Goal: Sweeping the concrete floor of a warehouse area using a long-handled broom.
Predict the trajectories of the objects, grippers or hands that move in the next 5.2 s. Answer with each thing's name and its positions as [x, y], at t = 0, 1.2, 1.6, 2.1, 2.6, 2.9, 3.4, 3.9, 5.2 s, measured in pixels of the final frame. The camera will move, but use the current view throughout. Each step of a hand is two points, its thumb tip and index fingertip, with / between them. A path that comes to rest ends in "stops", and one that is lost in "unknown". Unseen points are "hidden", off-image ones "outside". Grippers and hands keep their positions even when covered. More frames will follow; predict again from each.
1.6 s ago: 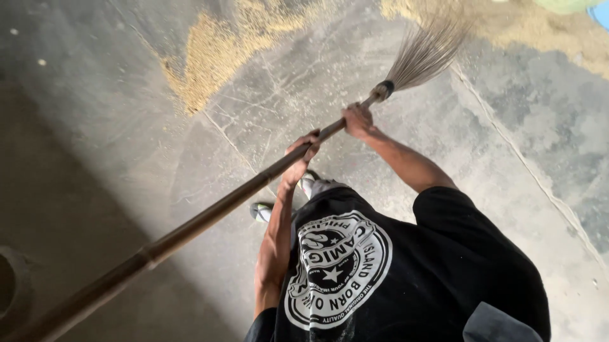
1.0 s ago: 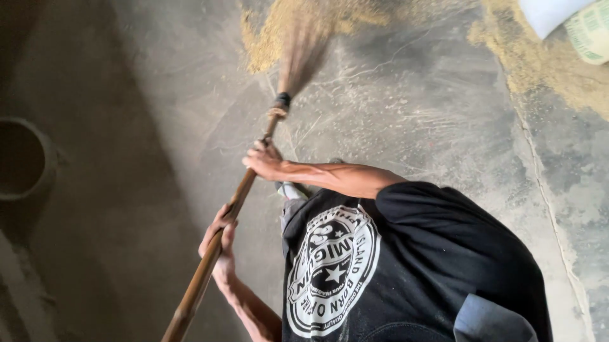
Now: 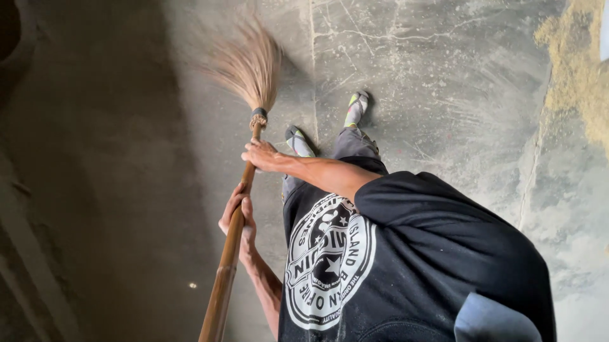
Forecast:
long-handled bamboo broom: [244, 190] [443, 70] [431, 47] [298, 45] [213, 120] [222, 132] [279, 69] [379, 4] outside
left hand: [246, 197]/[246, 195] [506, 70]/[506, 67] [485, 39]/[490, 33] [305, 51]/[305, 49] [215, 146]/[215, 143] [224, 140]/[221, 137] [289, 44]/[288, 43] outside outside
right hand: [254, 165]/[248, 160] [494, 96]/[499, 87] [471, 58]/[476, 50] [319, 16]/[323, 12] [211, 105]/[212, 98] [229, 125]/[219, 118] [294, 55]/[290, 46] [420, 5]/[421, 4] outside

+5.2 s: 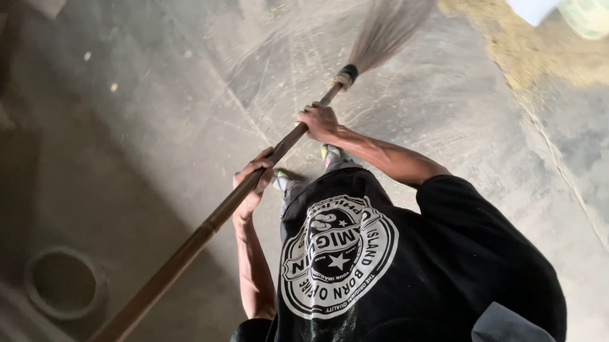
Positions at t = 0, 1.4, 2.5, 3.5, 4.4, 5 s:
long-handled bamboo broom: [274, 157] [225, 266] [344, 80] [169, 125] [193, 140] [287, 50]
left hand: [272, 171]/[272, 164] [216, 280]/[216, 277] [384, 66]/[386, 61] [147, 158]/[155, 156] [184, 132]/[186, 131] [310, 28]/[312, 23]
right hand: [300, 125]/[304, 122] [230, 235]/[225, 234] [405, 81]/[407, 78] [181, 109]/[183, 106] [196, 132]/[200, 132] [323, 44]/[325, 41]

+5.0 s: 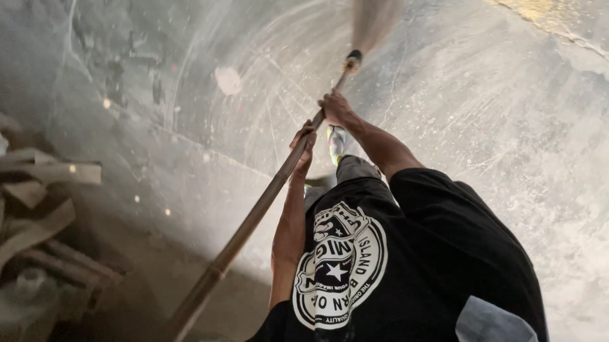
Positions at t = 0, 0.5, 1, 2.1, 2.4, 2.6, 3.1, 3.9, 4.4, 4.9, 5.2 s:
long-handled bamboo broom: [298, 149] [351, 111] [278, 116] [174, 199] [166, 153] [194, 106] [287, 13] [393, 108] [469, 176] [386, 118] [411, 38]
left hand: [312, 134]/[312, 128] [375, 108]/[376, 101] [277, 136]/[278, 130] [172, 243]/[173, 236] [187, 172]/[187, 167] [224, 97]/[224, 91] outside unknown
right hand: [322, 114]/[323, 110] [386, 75]/[389, 77] [293, 99]/[294, 87] [176, 194]/[184, 192] [177, 137]/[181, 136] [215, 83]/[215, 76] outside unknown

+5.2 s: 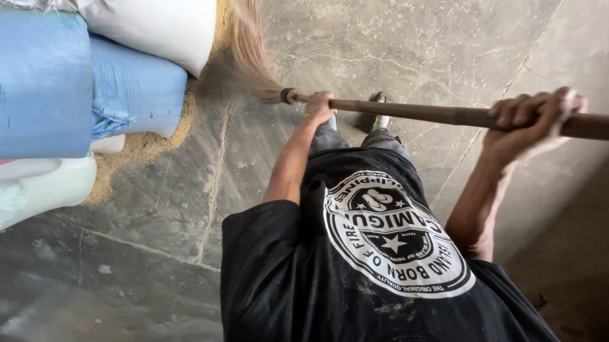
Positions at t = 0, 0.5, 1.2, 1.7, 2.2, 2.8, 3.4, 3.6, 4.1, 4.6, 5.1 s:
long-handled bamboo broom: [381, 108] [357, 95] [389, 75] [523, 31] [486, 29] outside outside outside outside outside outside
left hand: [335, 105]/[333, 100] [304, 102]/[299, 98] [364, 69]/[353, 71] [504, 25]/[488, 29] [442, 25]/[443, 22] [354, 7]/[352, 3] outside outside outside outside outside
right hand: [566, 95]/[550, 105] [448, 65]/[440, 80] [448, 54]/[440, 79] outside outside/[535, 21] outside outside outside outside outside outside

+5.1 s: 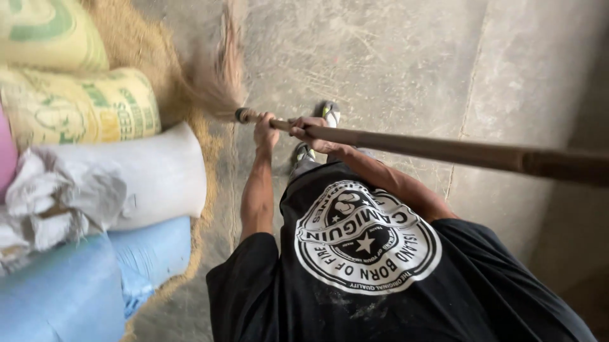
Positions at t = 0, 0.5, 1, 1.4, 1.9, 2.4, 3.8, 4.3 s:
long-handled bamboo broom: [324, 134] [349, 106] [422, 47] [413, 15] [325, 33] [297, 30] [371, 136] [332, 167]
left hand: [280, 119]/[274, 117] [290, 97]/[282, 102] [391, 35]/[376, 28] [387, 13]/[385, 3] [275, 55]/[274, 44] [244, 55]/[233, 51] [332, 128]/[332, 122] [281, 167]/[275, 160]
right hand: [293, 127]/[295, 129] [349, 107]/[350, 114] [498, 64]/[492, 77] [443, 3]/[434, 14] outside/[297, 6] outside/[291, 16] [364, 144]/[365, 149] [319, 173]/[328, 179]

